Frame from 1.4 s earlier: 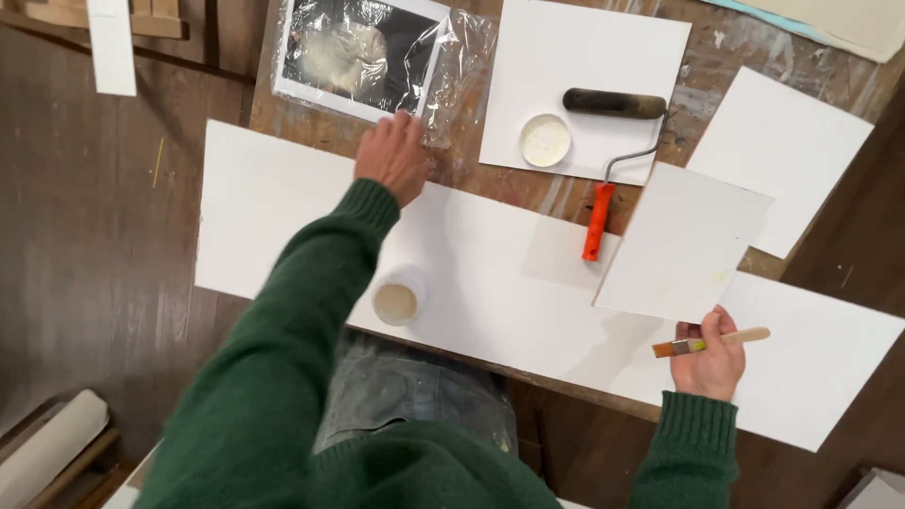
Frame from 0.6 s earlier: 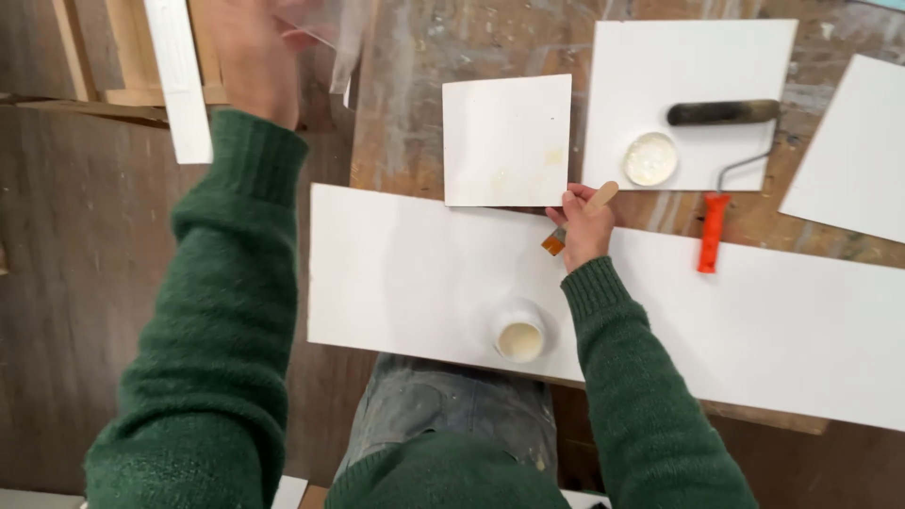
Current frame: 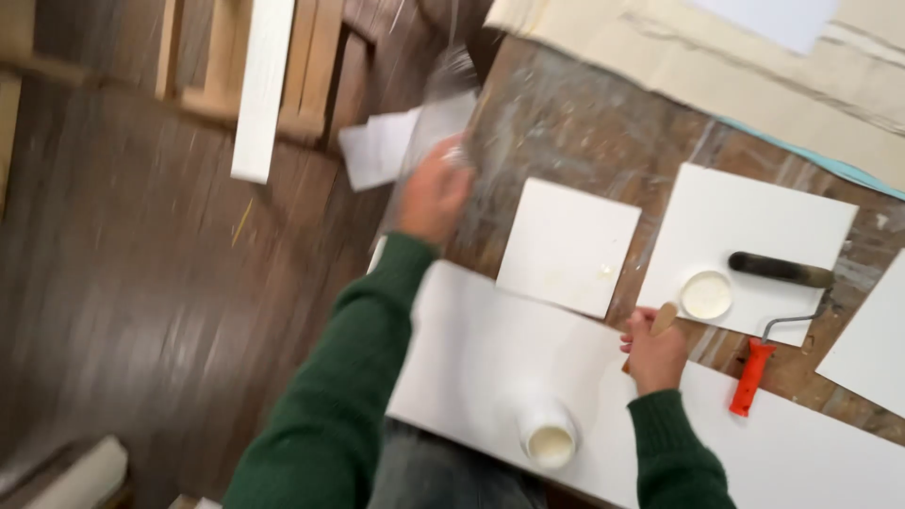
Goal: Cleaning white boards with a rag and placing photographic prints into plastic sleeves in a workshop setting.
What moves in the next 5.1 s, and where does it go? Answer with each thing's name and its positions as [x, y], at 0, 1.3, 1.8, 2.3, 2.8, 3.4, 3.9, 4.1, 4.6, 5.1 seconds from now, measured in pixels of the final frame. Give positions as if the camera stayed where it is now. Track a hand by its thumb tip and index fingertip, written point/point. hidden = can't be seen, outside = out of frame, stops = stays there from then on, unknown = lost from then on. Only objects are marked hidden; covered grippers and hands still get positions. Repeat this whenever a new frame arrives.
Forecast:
clear plastic sleeve: [436, 134] [587, 224] stops
stack of photographic prints: [400, 141] [400, 141] [400, 141] [414, 129] [411, 129] [403, 138] [401, 140] [388, 145] stops
left hand: [463, 173]/[463, 142] [291, 213]/[294, 211] [368, 177]/[369, 176] [416, 146]/[413, 144] [410, 142]/[412, 143] [383, 155]/[382, 151] [382, 156]/[379, 154] [364, 162]/[359, 161] [368, 160]/[366, 158] [349, 157]/[359, 145]
right hand: [637, 314]/[634, 314] [351, 179]/[358, 183] [456, 135]/[467, 132] [481, 119]/[491, 121] [459, 127]/[469, 129] [440, 141]/[449, 142] [436, 147]/[443, 144] [418, 154]/[424, 150] [414, 158]/[422, 154] [417, 175]/[429, 170]

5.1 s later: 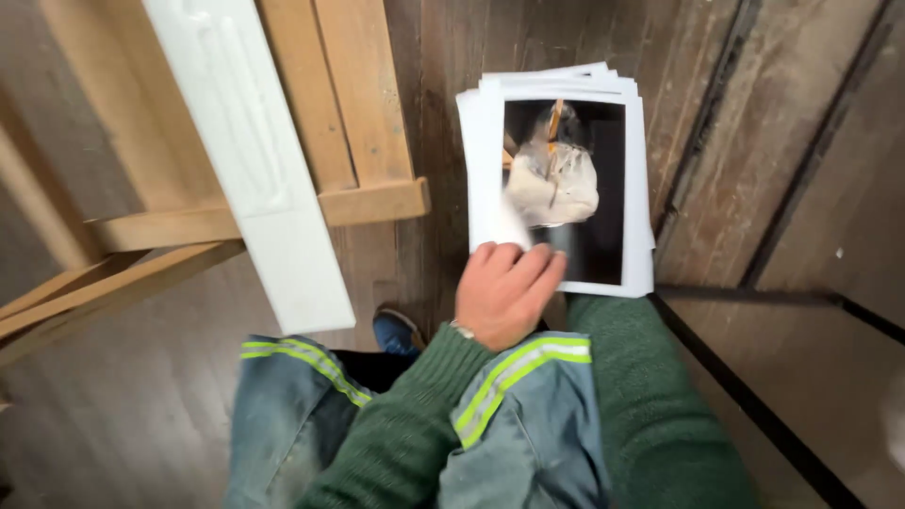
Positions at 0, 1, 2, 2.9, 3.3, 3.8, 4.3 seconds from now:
stack of photographic prints: [557, 184] outside hidden hidden outside outside outside
right hand: [571, 188]/[587, 170] outside unknown

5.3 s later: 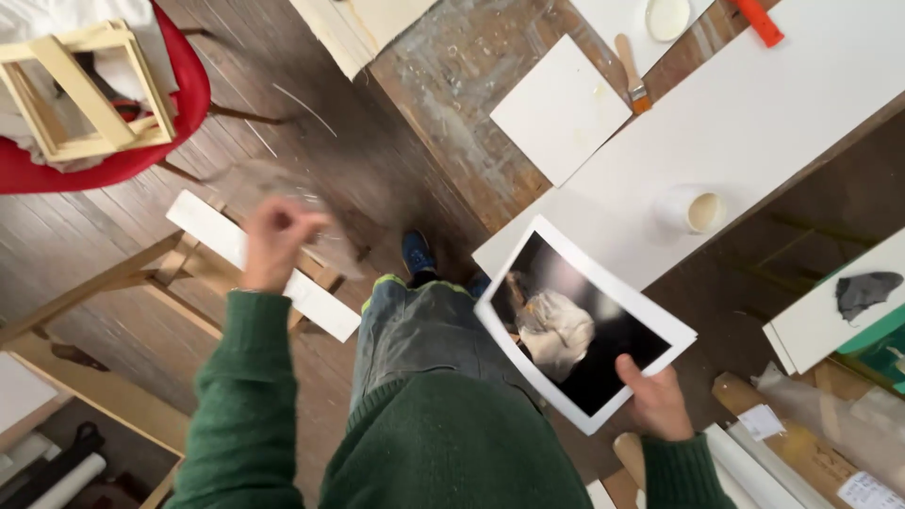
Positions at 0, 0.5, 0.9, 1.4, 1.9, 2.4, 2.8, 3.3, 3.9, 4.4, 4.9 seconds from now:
clear plastic sleeve: [290, 215] [514, 236] [565, 276] [585, 272] [580, 265] [575, 264] [571, 258] [561, 255] [565, 255] [578, 250] [561, 239]
stack of photographic prints: [580, 325] [672, 363] [699, 366] [646, 345] [623, 325] [628, 320] [617, 313] [622, 307] [638, 319] [648, 325] [589, 317]
left hand: [322, 218]/[303, 221] [562, 263]/[558, 265] [613, 305]/[608, 299] [636, 304]/[627, 299] [602, 294]/[595, 292] [598, 287]/[593, 287] [597, 283]/[591, 282] [591, 280]/[599, 271] [614, 255]/[614, 249] [642, 279]/[649, 272] [592, 308]/[589, 305]
right hand: [623, 358]/[616, 343] [716, 399]/[708, 385] [732, 413]/[728, 404] [672, 380]/[671, 374] [706, 361]/[648, 335] [708, 349]/[651, 326] [681, 333]/[664, 315] [685, 324]/[682, 306] [700, 334]/[701, 316] [695, 330]/[699, 308] [651, 348]/[643, 331]

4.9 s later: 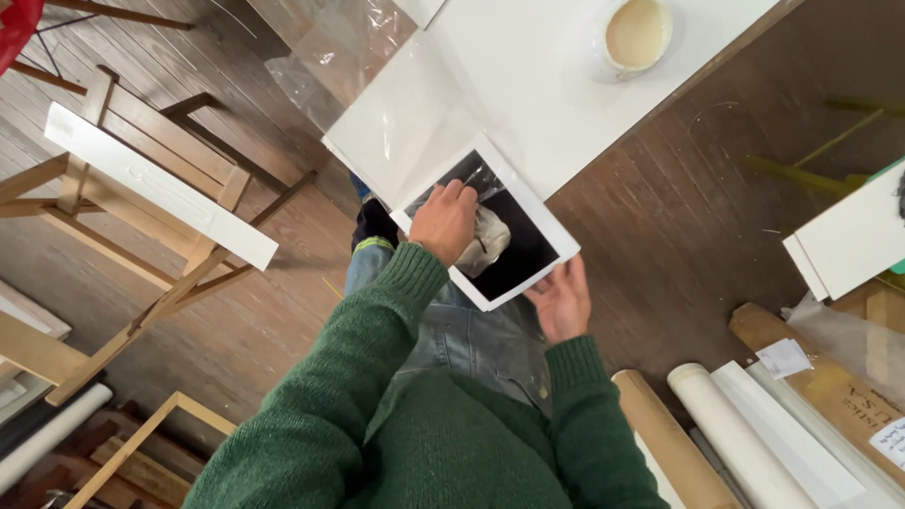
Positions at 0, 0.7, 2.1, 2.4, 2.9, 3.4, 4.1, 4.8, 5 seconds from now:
clear plastic sleeve: [389, 99] [395, 124] [391, 140] [391, 131] [379, 146] [385, 145] [389, 151] [392, 238] [380, 242]
stack of photographic prints: [488, 223] [493, 231] [466, 213] [467, 211] [451, 208] [444, 191] [429, 212] [397, 295] [387, 295]
left hand: [474, 207]/[469, 203] [457, 238]/[459, 226] [426, 258]/[417, 254] [472, 232]/[470, 222] [477, 228]/[474, 218] [482, 241]/[476, 235] [394, 248]/[394, 238] [335, 317]/[347, 317] [318, 330]/[331, 329]
right hand: [565, 260]/[562, 240] [546, 268]/[559, 247] [518, 269]/[524, 250] [519, 267]/[525, 247] [510, 262]/[514, 242] [503, 253]/[502, 236] [493, 269]/[478, 262] [449, 268]/[444, 273] [446, 303]/[443, 305]

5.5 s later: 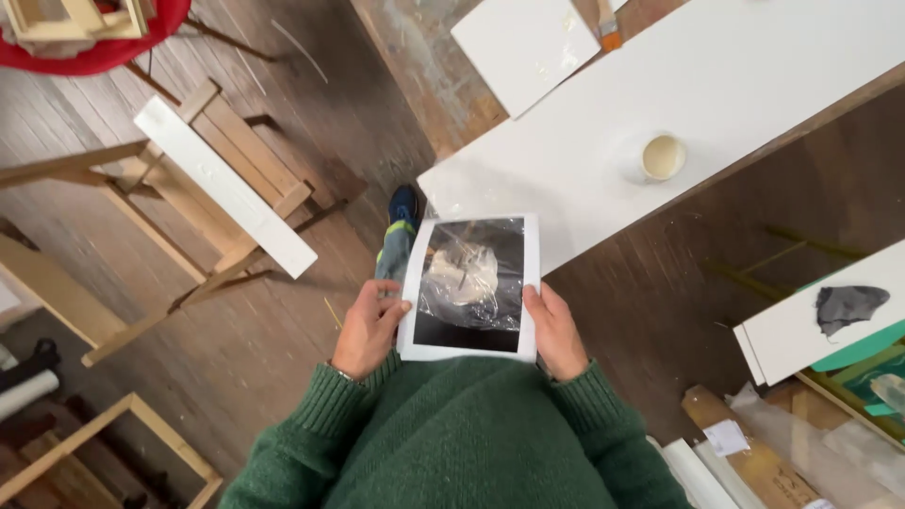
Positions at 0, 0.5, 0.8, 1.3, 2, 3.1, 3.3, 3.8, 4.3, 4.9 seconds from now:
clear plastic sleeve: [477, 254] [481, 267] [478, 261] [474, 247] [484, 270] [501, 249] [500, 251] [509, 278] [487, 251] outside
stack of photographic prints: [472, 286] [488, 305] [483, 301] [471, 298] [489, 315] [506, 283] [503, 251] [509, 281] [487, 251] outside
left hand: [405, 304]/[400, 295] [429, 300]/[423, 319] [423, 291]/[416, 310] [418, 286]/[410, 303] [428, 285]/[417, 302] [431, 248]/[418, 270] [437, 239]/[420, 262] [460, 262]/[452, 271] [457, 315]/[445, 336] outside
right hand: [528, 290]/[516, 297] [550, 314]/[533, 326] [534, 316]/[536, 287] [435, 300]/[443, 285] [549, 315]/[559, 317] [592, 303]/[596, 304] [582, 288]/[587, 288] [609, 308]/[592, 310] [513, 257]/[455, 265] outside

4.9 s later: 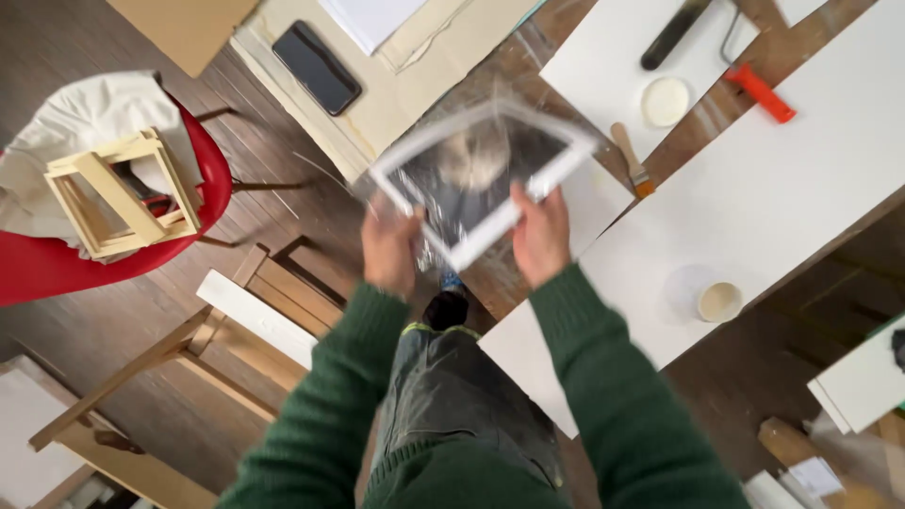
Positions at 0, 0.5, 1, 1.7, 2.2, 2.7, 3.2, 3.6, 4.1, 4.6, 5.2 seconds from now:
small square white board: [594, 198] [594, 198] [594, 198] [594, 198] [564, 208] [372, 308] [431, 269] [395, 307] [520, 247] [551, 233] [551, 233]
wooden-handled paintbrush: [632, 158] [632, 158] [632, 158] [632, 158] [632, 158] [632, 158] [632, 158] [632, 158] [632, 158] [632, 158] [709, 181]
clear plastic sleeve: [478, 170] [398, 41] [398, 41] hidden hidden hidden hidden hidden hidden hidden hidden
stack of photographic prints: [481, 175] [401, 37] [401, 37] hidden hidden hidden hidden hidden hidden hidden hidden
left hand: [419, 213]/[400, 179] [355, 91]/[343, 82] [451, 341]/[453, 337] [537, 361]/[533, 352] [558, 250]/[559, 262] [370, 349]/[362, 350] [405, 322]/[434, 294] [341, 324]/[333, 311] [491, 290]/[486, 282] [508, 300]/[509, 289] [685, 343]/[654, 322]
right hand: [518, 188]/[525, 169] [480, 106]/[481, 95] [548, 428]/[540, 422] [679, 443]/[669, 434] [693, 447]/[681, 436] [702, 438]/[691, 427] [716, 434]/[705, 426] [733, 440]/[721, 432] [752, 321]/[745, 314] [671, 199]/[676, 185] [720, 199]/[739, 194]

